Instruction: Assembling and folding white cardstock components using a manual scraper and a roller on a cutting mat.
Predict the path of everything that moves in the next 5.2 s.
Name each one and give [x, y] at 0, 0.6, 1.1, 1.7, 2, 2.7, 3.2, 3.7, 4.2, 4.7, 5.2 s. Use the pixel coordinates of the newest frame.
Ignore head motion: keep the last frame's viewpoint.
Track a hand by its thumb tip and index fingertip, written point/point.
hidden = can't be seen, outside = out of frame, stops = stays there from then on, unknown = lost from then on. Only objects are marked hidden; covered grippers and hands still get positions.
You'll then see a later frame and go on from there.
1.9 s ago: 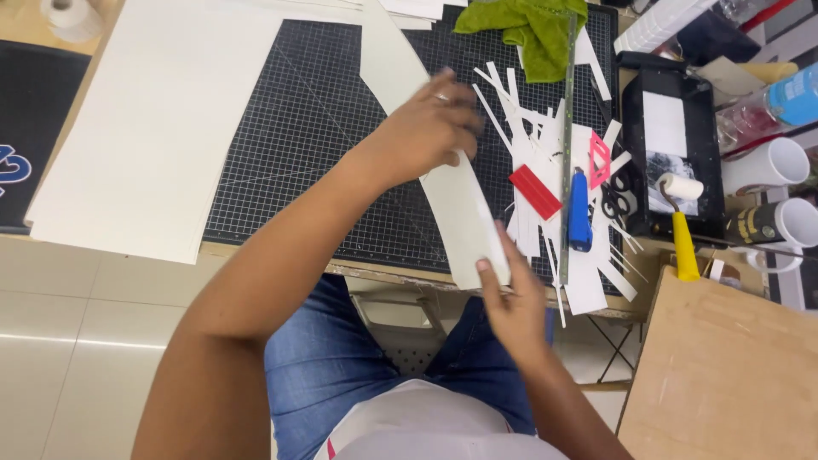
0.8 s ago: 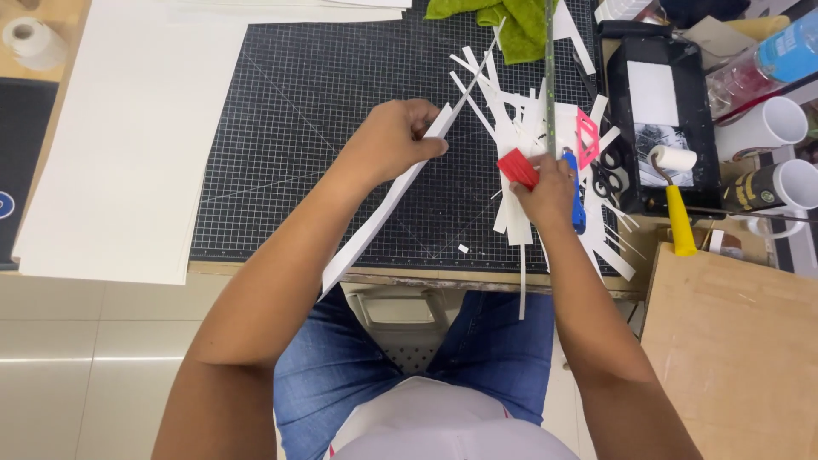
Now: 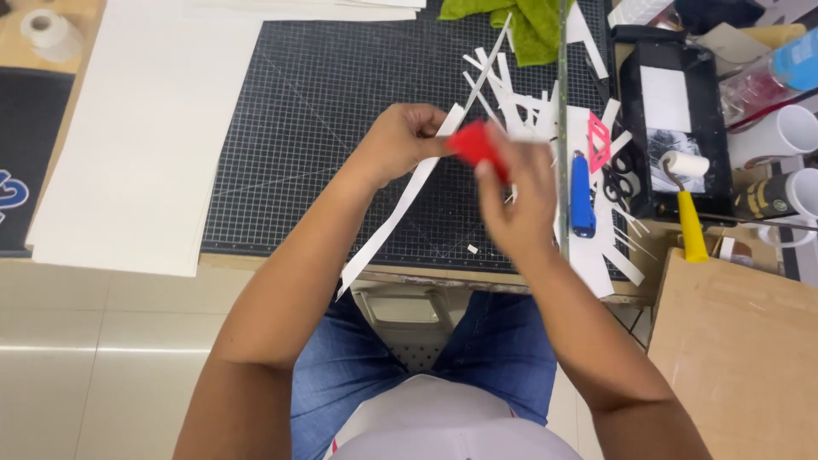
white cardstock piece: [422, 169] [430, 165] [427, 173] [419, 165] [410, 156] [422, 160] [424, 151] [429, 148] [428, 151] [419, 150] [410, 156]
red plastic scraper: [478, 148] [376, 246] [577, 212] [567, 241] stops
yellow-handled roller: [686, 204] [686, 204] [686, 204] [686, 204] [686, 204] [686, 204] [686, 204] [691, 178] [690, 176] [568, 209] [537, 199]
left hand: [462, 147]/[450, 145] [464, 144]/[447, 145] [454, 129]/[420, 76] [410, 114]/[349, 79] [453, 177]/[444, 119] [453, 128]/[434, 130] [457, 126]/[437, 128] [466, 141]/[441, 133] [464, 142]/[437, 141] [463, 133]/[441, 138] [457, 129]/[441, 135]
right hand: [481, 166]/[494, 129] [414, 261]/[385, 232] [580, 225]/[590, 195] [488, 205]/[474, 174] [468, 194]/[472, 173] [513, 186]/[516, 206] [517, 211]/[532, 164] [687, 193]/[701, 185] [688, 189]/[694, 174] [584, 237]/[584, 209] [561, 225]/[549, 192]

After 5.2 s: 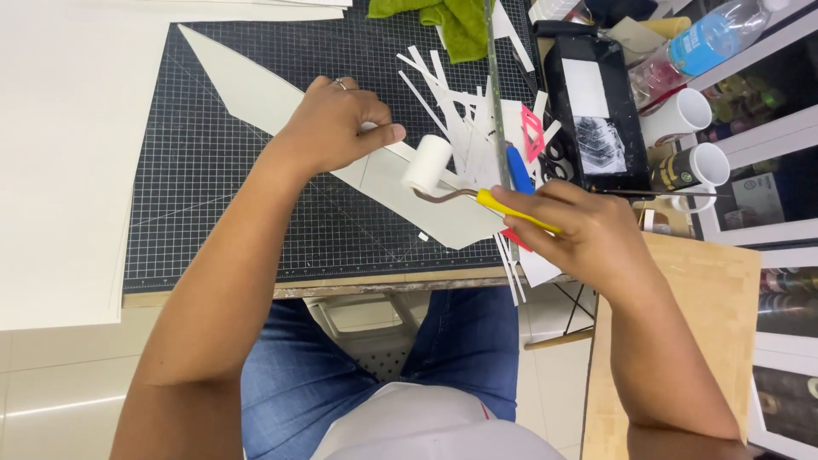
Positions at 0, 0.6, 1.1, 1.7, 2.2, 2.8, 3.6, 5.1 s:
white cardstock piece: [355, 164] [357, 164] [355, 161] [336, 147] [342, 149] [338, 148] [340, 144] [351, 144]
yellow-handled roller: [488, 199] [536, 226] [531, 222] [420, 163] [397, 144] [363, 125] [509, 204] [591, 214]
left hand: [400, 133]/[385, 140] [398, 131]/[385, 137] [396, 125]/[370, 139] [356, 39]/[365, 78] [348, 10]/[350, 59] outside/[343, 48] outside/[344, 46] outside/[345, 47]
right hand: [513, 221]/[499, 191] [562, 249]/[548, 221] [562, 242]/[547, 217] [458, 183]/[437, 152] [436, 165]/[415, 135] [404, 146]/[385, 117] [549, 231]/[526, 192] [621, 249]/[610, 206]

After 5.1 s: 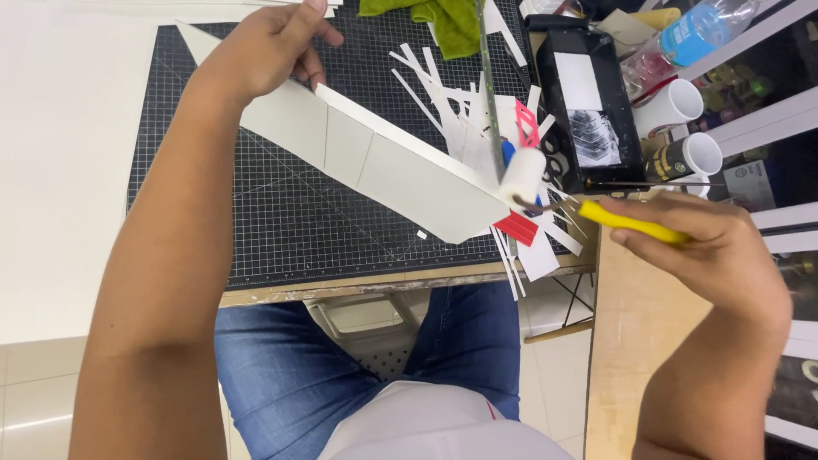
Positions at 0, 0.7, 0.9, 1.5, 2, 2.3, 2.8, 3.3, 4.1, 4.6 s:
white cardstock piece: [348, 147] [350, 146] [348, 147] [345, 147] [333, 167] [352, 167] [382, 175] [388, 163] [404, 161] [409, 164]
yellow-handled roller: [591, 210] [640, 154] [609, 165] [609, 172] stops
left hand: [322, 0]/[339, 49] outside/[338, 48] [313, 1]/[337, 48] [288, 5]/[323, 31] [237, 100]/[217, 85] [304, 58]/[281, 40] [422, 161]/[389, 38] [406, 164]/[382, 62] [425, 155]/[402, 77] [424, 183]/[401, 99]
right hand: [621, 243]/[609, 201] [639, 168]/[650, 150] [608, 176]/[615, 163] [467, 216]/[465, 208] [412, 279]/[420, 257] [377, 297]/[389, 265] [312, 317]/[360, 249] [420, 99]/[405, 57] [434, 124]/[444, 94] [427, 125]/[448, 105]

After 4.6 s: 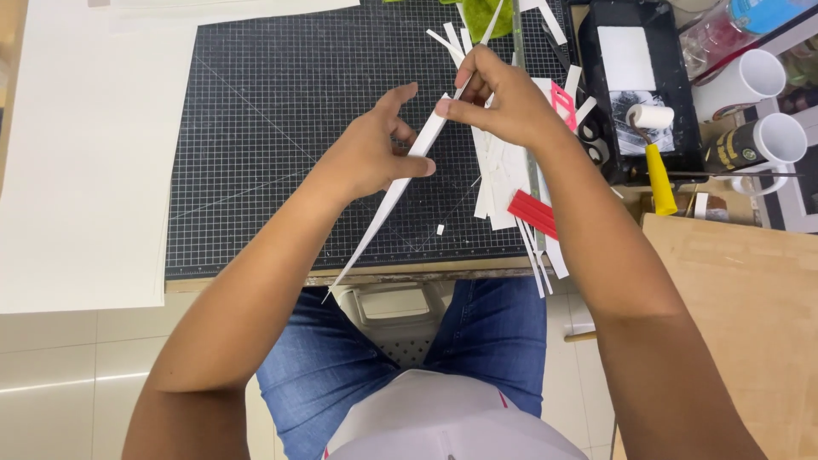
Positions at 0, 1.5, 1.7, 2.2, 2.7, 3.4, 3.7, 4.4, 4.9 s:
white cardstock piece: [419, 151] [421, 156] [423, 158] [410, 166] [408, 170] [420, 159] [424, 159] [351, 191] [352, 199]
red plastic scraper: [534, 213] [458, 96] [446, 130] [444, 190] [371, 267] [528, 185] [537, 200] stops
left hand: [432, 170]/[413, 83] [437, 170]/[418, 101] [439, 173]/[419, 104] [407, 230]/[395, 155] [406, 229]/[394, 156] [410, 237]/[402, 163] [392, 236]/[391, 143] [337, 193]/[334, 163] [372, 188]/[364, 191]
right hand: [438, 110]/[461, 89] [477, 100]/[460, 69] [456, 134]/[443, 94] [444, 194]/[438, 150] [393, 282]/[365, 253] [527, 186]/[537, 153] [460, 128]/[458, 106] [415, 178]/[422, 168] [416, 194]/[414, 166]

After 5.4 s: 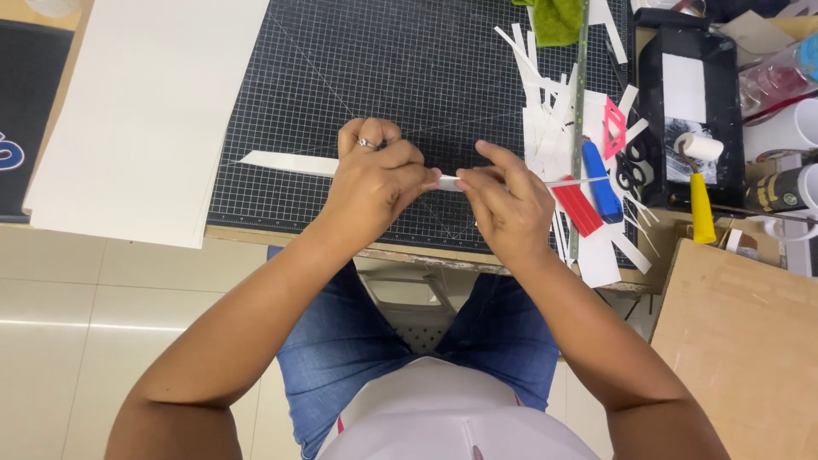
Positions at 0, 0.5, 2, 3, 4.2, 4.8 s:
white cardstock piece: [428, 179] [424, 173] [407, 167] [414, 160] [419, 156] [383, 125]
left hand: [446, 176]/[434, 179] [447, 164]/[434, 162] [355, 131]/[343, 129] [289, 111]/[289, 107] [285, 109]/[282, 108] [268, 191]/[267, 172]
right hand: [463, 178]/[461, 177] [453, 170]/[456, 160] [388, 147]/[373, 123] [366, 132]/[350, 122] [463, 160]/[462, 131] [498, 79]/[496, 70]

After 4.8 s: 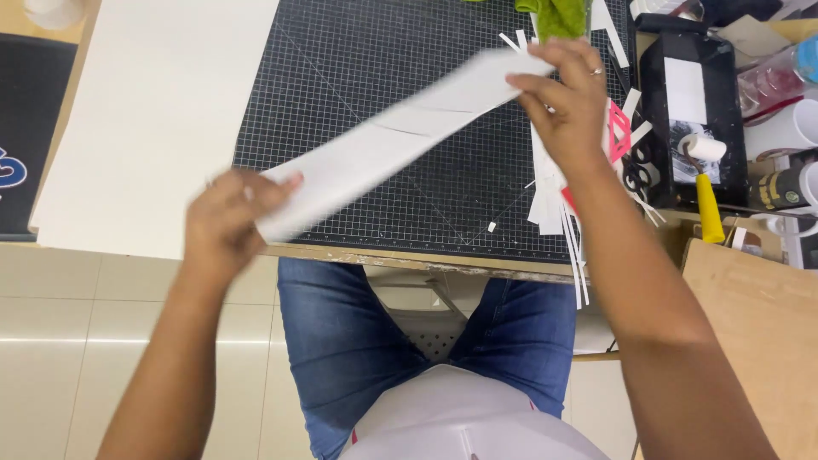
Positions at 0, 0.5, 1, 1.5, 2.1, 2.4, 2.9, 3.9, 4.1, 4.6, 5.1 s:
white cardstock piece: [403, 134] [383, 152] [378, 156] [384, 131] stops
red plastic scraper: [569, 199] [579, 197] [575, 182] [439, 104] [409, 108] [401, 101] [424, 95] [422, 75] [429, 102] [436, 105] [456, 169]
left hand: [288, 202]/[290, 184] [448, 260]/[472, 231] [417, 168]/[398, 134] [418, 129]/[403, 103] stops
right hand: [513, 86]/[513, 77] [573, 202]/[596, 191] [572, 172]/[584, 160] [449, 123]/[447, 105] [414, 124]/[410, 113] [409, 116]/[406, 105] [440, 102]/[434, 95] [441, 84]/[422, 77] [442, 109]/[434, 104] [447, 113]/[437, 105] [495, 175]/[455, 169]

